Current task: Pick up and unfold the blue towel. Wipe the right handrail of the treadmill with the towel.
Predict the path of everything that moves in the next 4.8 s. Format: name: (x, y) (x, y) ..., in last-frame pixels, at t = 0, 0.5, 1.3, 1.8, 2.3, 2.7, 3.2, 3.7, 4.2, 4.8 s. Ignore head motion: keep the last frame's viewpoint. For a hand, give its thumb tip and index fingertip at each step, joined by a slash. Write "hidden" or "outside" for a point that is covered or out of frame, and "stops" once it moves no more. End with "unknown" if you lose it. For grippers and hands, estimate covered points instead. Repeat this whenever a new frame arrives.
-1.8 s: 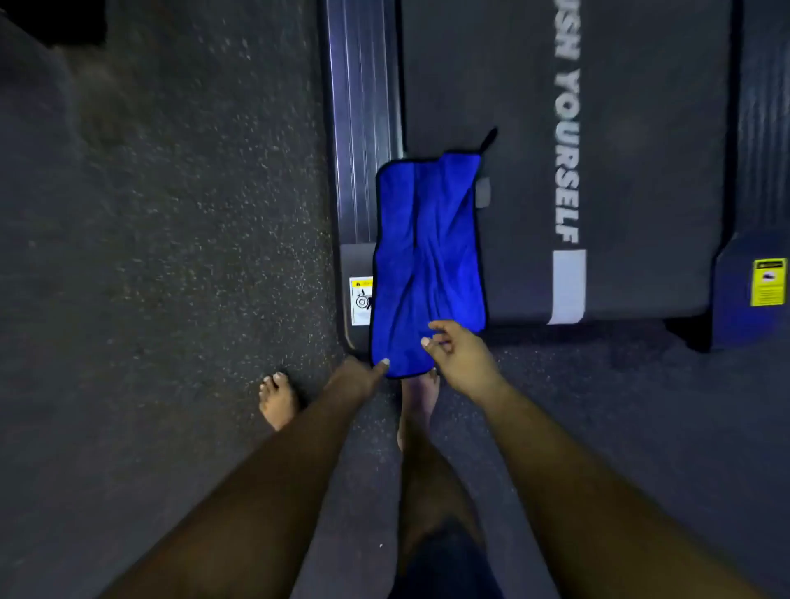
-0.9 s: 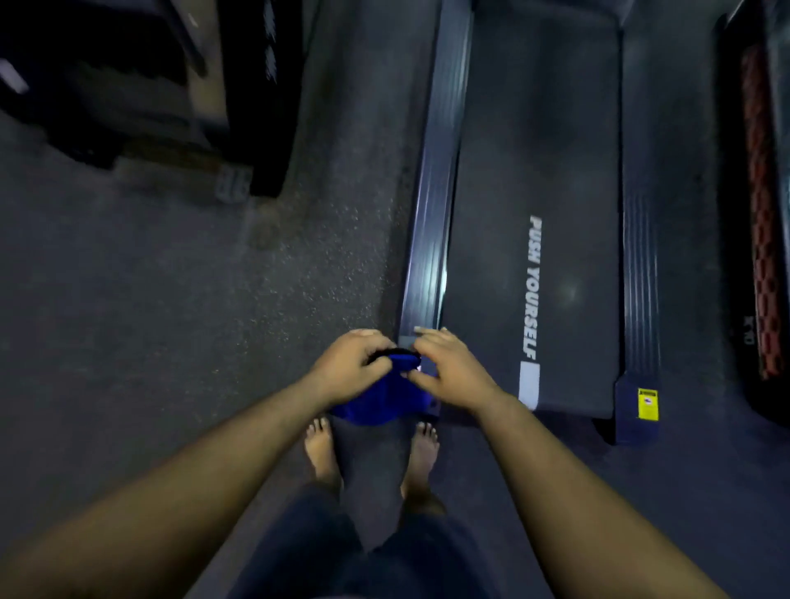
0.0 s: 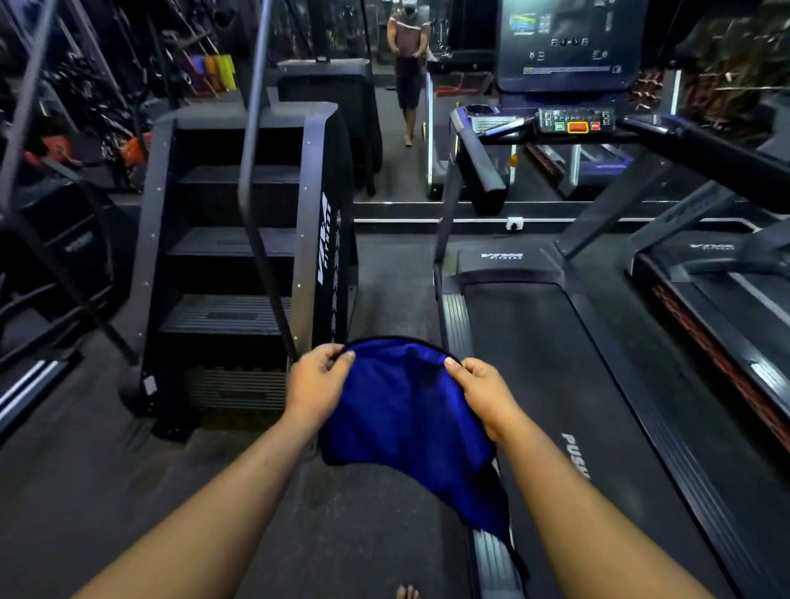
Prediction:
blue and dark grey towel: (410, 420) (405, 323) (388, 255) (409, 205) (455, 193) (423, 251) (446, 243) (490, 193) (483, 194) (477, 181)
left hand: (349, 355)/(351, 355) (385, 301)/(391, 295) (383, 200)/(390, 197) (393, 154)/(401, 152) (438, 129)/(449, 133) (420, 200)/(421, 224) (432, 209)/(439, 204) (458, 164)/(462, 162) (461, 162)/(489, 158) (454, 163)/(488, 154)
right hand: (441, 363)/(459, 384) (417, 283)/(429, 287) (402, 237)/(410, 234) (422, 180)/(435, 184) (443, 160)/(458, 148) (438, 217)/(442, 223) (455, 228)/(461, 221) (498, 143)/(511, 137) (473, 163)/(506, 171) (480, 159)/(505, 166)

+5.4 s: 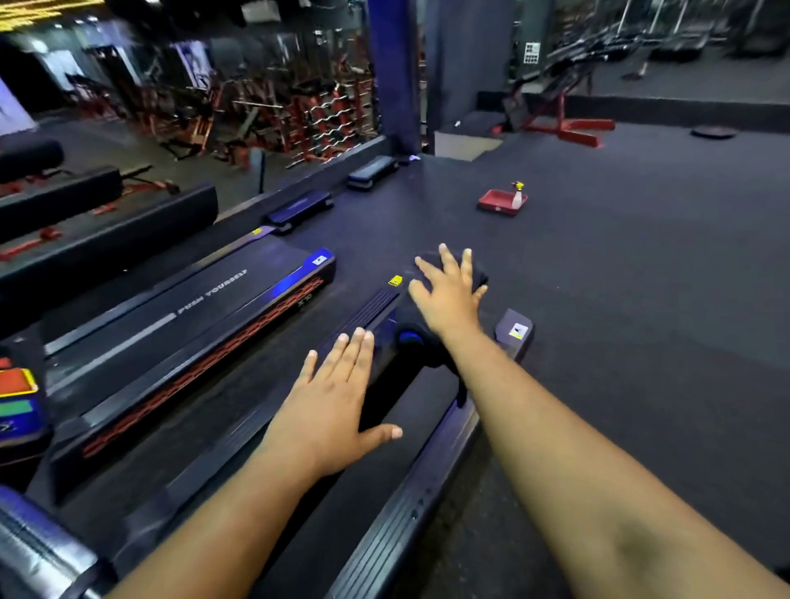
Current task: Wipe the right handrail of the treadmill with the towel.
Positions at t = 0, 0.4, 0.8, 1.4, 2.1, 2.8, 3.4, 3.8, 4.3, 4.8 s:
blue and dark grey towel: (432, 315) (424, 319) (414, 334) (422, 334) (398, 359) (363, 380) (367, 402) (363, 376) (371, 377) (325, 425)
left hand: (402, 422)/(359, 326) (404, 430)/(363, 329) (404, 436)/(365, 332) (407, 424)/(372, 340) (346, 507)/(312, 392) (326, 517)/(313, 389) (336, 516)/(316, 392) (337, 516)/(314, 394) (341, 510)/(306, 385) (259, 598)/(230, 436)
right hand: (415, 283)/(420, 261) (400, 280)/(403, 268) (406, 302)/(439, 269) (420, 302)/(459, 295) (373, 324)/(391, 285) (337, 361)/(407, 338) (364, 395)/(406, 368) (338, 376)/(371, 331) (358, 368)/(384, 320) (305, 409)/(318, 360)

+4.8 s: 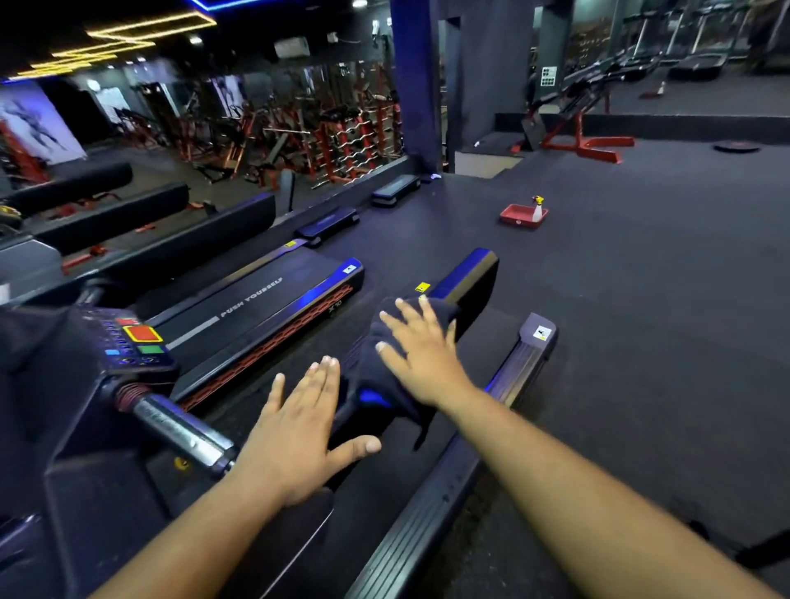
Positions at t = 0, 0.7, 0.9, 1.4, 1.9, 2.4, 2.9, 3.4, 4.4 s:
blue and dark grey towel: (395, 361) (356, 403) (323, 445) (380, 429) (374, 377) (388, 366) (429, 323) (435, 326) (431, 338)
left hand: (374, 441)/(333, 354) (292, 489)/(266, 387) (279, 490)/(270, 388) (308, 516)/(300, 400) (308, 502)/(283, 390) (313, 514)/(299, 398) (407, 410)/(378, 329) (426, 396)/(395, 321) (414, 382)/(367, 313)
right hand: (382, 344)/(387, 313) (312, 390)/(340, 351) (298, 448)/(342, 392) (376, 409)/(406, 404) (347, 360)/(367, 329) (374, 345)/(405, 315) (419, 297)/(421, 279) (427, 312)/(465, 290) (415, 328)/(420, 297)

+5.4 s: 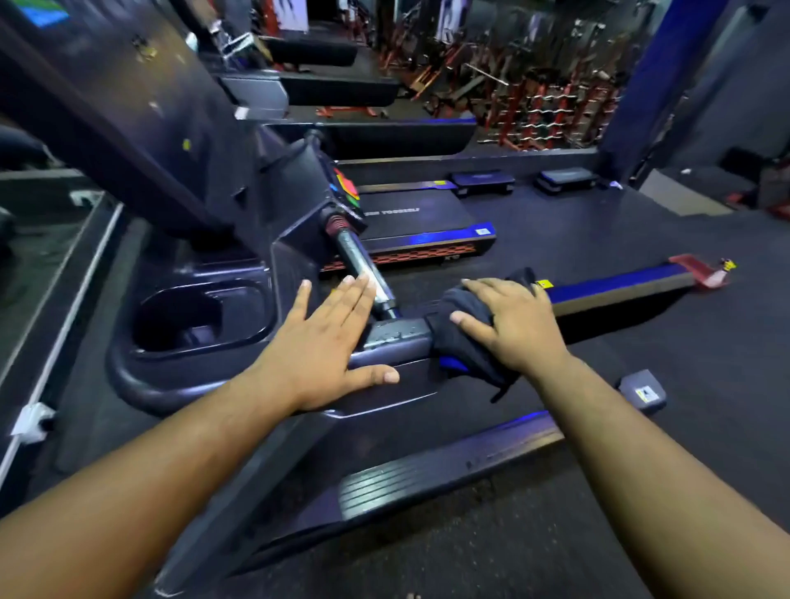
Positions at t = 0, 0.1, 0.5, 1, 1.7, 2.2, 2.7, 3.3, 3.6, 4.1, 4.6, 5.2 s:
blue and dark grey towel: (479, 333) (471, 333) (367, 360) (321, 364) (233, 370) (207, 346) (126, 357) (133, 373) (143, 368) (239, 370) (234, 370) (181, 367)
left hand: (394, 371)/(370, 278) (361, 377)/(335, 282) (256, 405)/(241, 302) (203, 376)/(179, 289) (133, 346)/(149, 263) (63, 302)/(157, 252) (43, 264)/(157, 251) (52, 282)/(160, 253) (43, 286)/(159, 252) (77, 331)/(154, 268) stops
right hand: (449, 313)/(461, 284) (433, 311)/(449, 291) (336, 350)/(353, 302) (282, 359)/(305, 300) (180, 360)/(235, 313) (155, 306)/(213, 263) (86, 328)/(141, 324) (92, 355)/(151, 328) (88, 356)/(159, 318) (193, 345)/(259, 319) (197, 341)/(262, 313) (134, 357)/(204, 311)

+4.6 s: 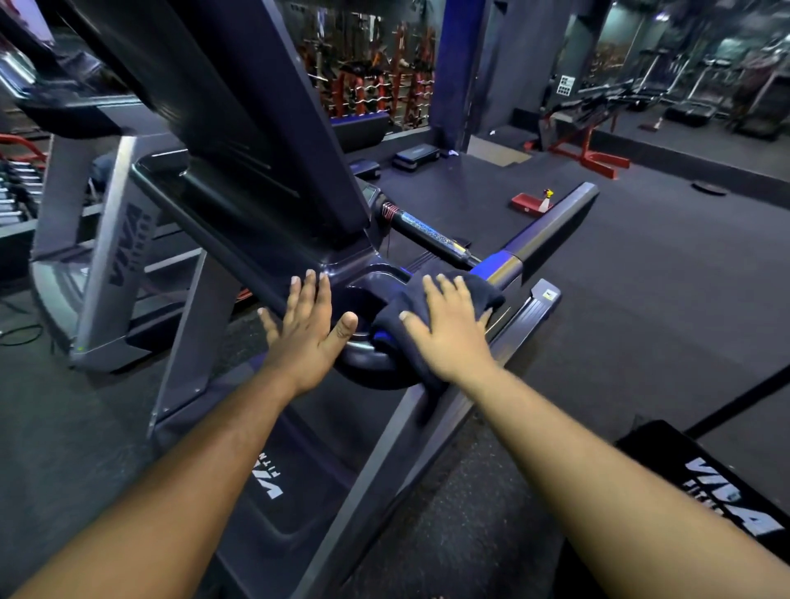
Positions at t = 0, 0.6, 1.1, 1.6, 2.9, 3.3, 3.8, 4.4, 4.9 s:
blue and dark grey towel: (432, 321) (408, 328) (401, 325) (362, 343) (429, 329) (416, 301) (418, 312) (429, 328) (456, 317)
left hand: (353, 315)/(323, 272) (351, 315)/(323, 272) (344, 309)/(324, 270) (309, 282)/(313, 273) (394, 324)/(352, 269) (409, 319)/(347, 260) (393, 307)/(336, 256) (373, 316)/(340, 270) (449, 343)/(404, 274)
right hand: (402, 309)/(424, 277) (385, 329)/(381, 290) (360, 329)/(356, 312) (308, 338)/(335, 323) (402, 317)/(417, 273) (394, 296)/(398, 253) (384, 326)/(383, 282) (406, 323)/(407, 291) (445, 324)/(441, 278)

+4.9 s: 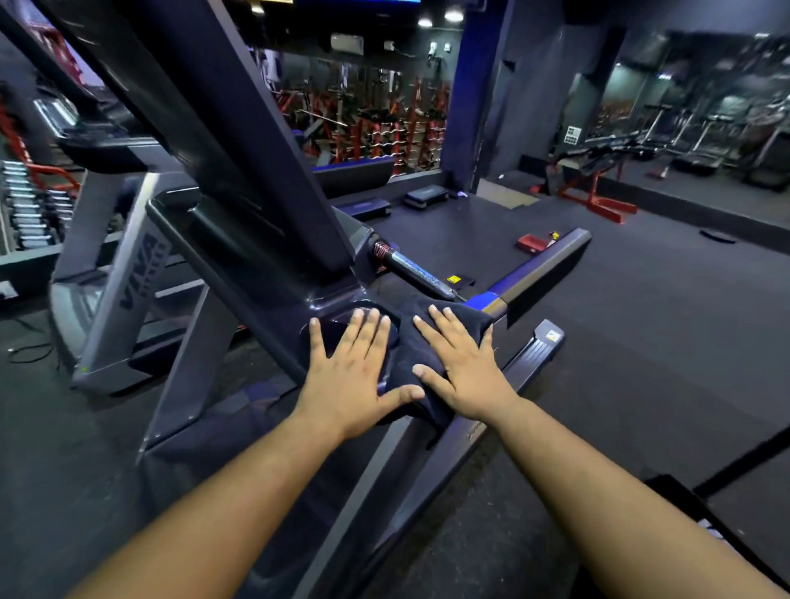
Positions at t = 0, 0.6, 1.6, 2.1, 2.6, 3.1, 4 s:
blue and dark grey towel: (432, 356) (452, 309) (420, 284) (424, 284) (425, 273) (418, 283) (436, 288)
left hand: (420, 381)/(382, 311) (462, 322)/(409, 280) (463, 318)/(404, 278) (460, 317)/(403, 278) stops
right hand: (419, 362)/(420, 316) (433, 302)/(428, 278) (416, 296)/(397, 255) (416, 296)/(397, 253) (413, 299)/(394, 259) (416, 298)/(396, 253) (437, 288)/(413, 257)

